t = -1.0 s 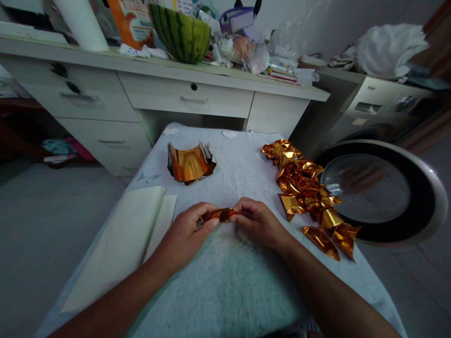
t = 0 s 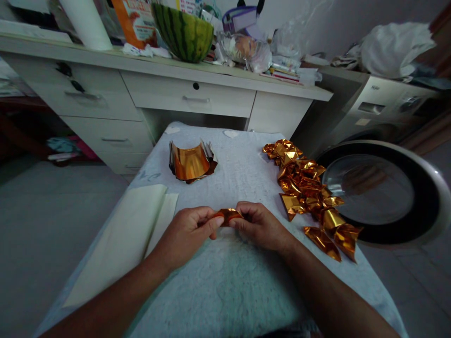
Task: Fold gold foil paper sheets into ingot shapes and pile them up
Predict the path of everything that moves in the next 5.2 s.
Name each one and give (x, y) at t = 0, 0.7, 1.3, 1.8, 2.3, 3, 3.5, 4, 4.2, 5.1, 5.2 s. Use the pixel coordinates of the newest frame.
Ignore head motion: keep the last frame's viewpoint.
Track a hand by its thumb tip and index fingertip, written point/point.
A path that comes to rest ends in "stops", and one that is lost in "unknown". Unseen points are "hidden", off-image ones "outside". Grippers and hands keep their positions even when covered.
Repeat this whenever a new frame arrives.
left hand: (221, 220)/(214, 238) (219, 221)/(214, 227) (223, 224)/(218, 232) (223, 224)/(221, 234) (218, 219)/(210, 239) (216, 215)/(220, 216) (212, 209)/(216, 198) (217, 213)/(221, 203) (214, 210)/(219, 202) (209, 208)/(218, 209) (209, 207)/(216, 208)
right hand: (228, 223)/(236, 227) (236, 215)/(240, 221) (229, 226)/(237, 229) (229, 228)/(236, 233) (243, 223)/(244, 232) (243, 219)/(247, 230) (240, 214)/(244, 228) (232, 218)/(238, 224) (236, 214)/(241, 221) stops

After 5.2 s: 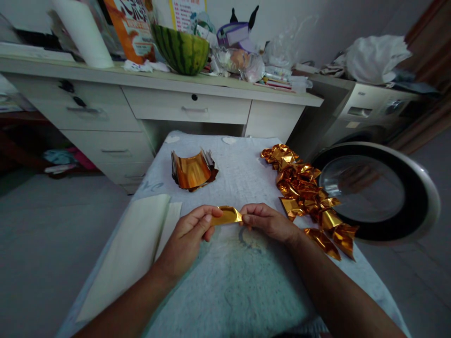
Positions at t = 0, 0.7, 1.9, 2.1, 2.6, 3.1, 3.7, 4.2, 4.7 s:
right hand: (242, 219)/(242, 226) (233, 220)/(235, 211) (236, 225)/(233, 225) (236, 225)/(235, 226) (234, 223)/(235, 226) (234, 222)/(234, 225) (233, 222)/(232, 226) (233, 222)/(232, 227) (234, 219)/(233, 224)

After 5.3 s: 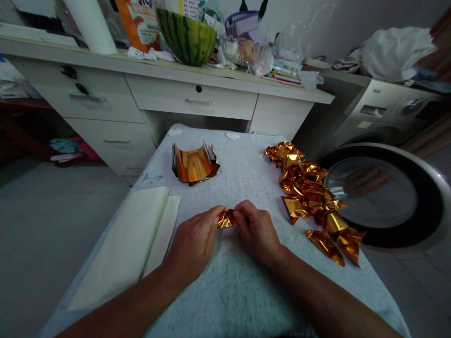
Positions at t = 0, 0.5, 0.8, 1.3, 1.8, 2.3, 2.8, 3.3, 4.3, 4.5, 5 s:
right hand: (236, 213)/(234, 219) (235, 216)/(234, 222) (234, 215)/(233, 220) (235, 215)/(233, 219) (235, 217)/(233, 220) (236, 215)/(234, 219) (235, 215)/(233, 220) (234, 217)/(231, 217) (235, 215)/(234, 211) (239, 222)/(234, 206) (237, 218)/(227, 220)

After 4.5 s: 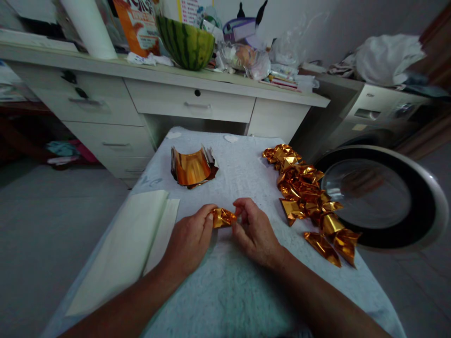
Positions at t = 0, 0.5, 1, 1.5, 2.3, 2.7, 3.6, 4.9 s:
folded gold foil ingot: (223, 218) (221, 218) (222, 210) (286, 173) (289, 178) hidden hidden hidden
left hand: (212, 215)/(219, 210) (210, 217)/(219, 211) (209, 210)/(212, 199) (214, 215)/(216, 206) (218, 220)/(220, 214) (217, 222)/(221, 221) (203, 207)/(206, 212) (204, 209)/(208, 211)
right hand: (237, 225)/(232, 209) (235, 220)/(225, 223) (242, 218)/(232, 218) (294, 183)/(291, 182) (301, 186)/(297, 183) (246, 207)/(244, 205) (205, 174)/(210, 180) (213, 178)/(210, 182)

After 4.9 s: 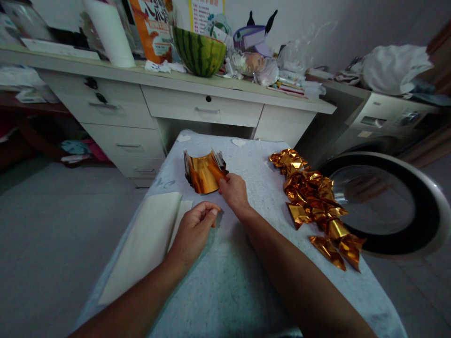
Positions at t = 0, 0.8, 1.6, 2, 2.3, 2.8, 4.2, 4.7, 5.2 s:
gold foil sheet: (207, 176) (227, 200) (240, 206) (238, 204) (240, 208) (237, 214) (235, 219) stops
left hand: (218, 211)/(220, 213) (198, 202)/(197, 196) (218, 213)/(218, 208) (218, 212)/(216, 203) (222, 223)/(227, 204) (224, 218)/(226, 214) (222, 212)/(219, 213) stops
right hand: (223, 181)/(220, 185) (247, 195)/(249, 203) (258, 191)/(260, 196) (262, 194)/(258, 193) (262, 206)/(256, 200) (249, 212)/(247, 214) (246, 212)/(247, 213) stops

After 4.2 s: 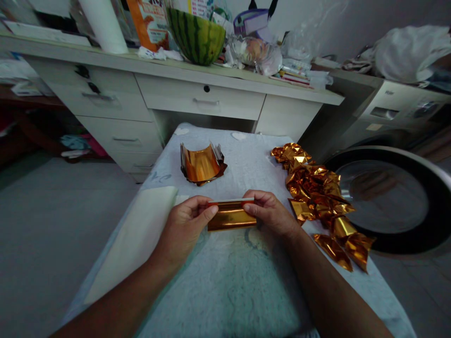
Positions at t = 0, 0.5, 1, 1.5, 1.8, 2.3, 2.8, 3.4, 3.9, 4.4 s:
left hand: (219, 207)/(215, 208) (217, 205)/(216, 207) (217, 205)/(216, 208) (216, 204)/(216, 207) (216, 205)/(216, 208) (216, 209)/(214, 217) (212, 216)/(212, 224) (211, 216)/(209, 223) (212, 216)/(218, 215) (214, 217)/(223, 222)
right hand: (244, 208)/(246, 209) (243, 206)/(246, 212) (243, 207)/(246, 212) (243, 208)/(246, 211) (243, 208)/(246, 212) (240, 209)/(244, 214) (243, 210)/(243, 215) (241, 211)/(242, 215) (245, 208)/(241, 204) (242, 212)/(236, 220)

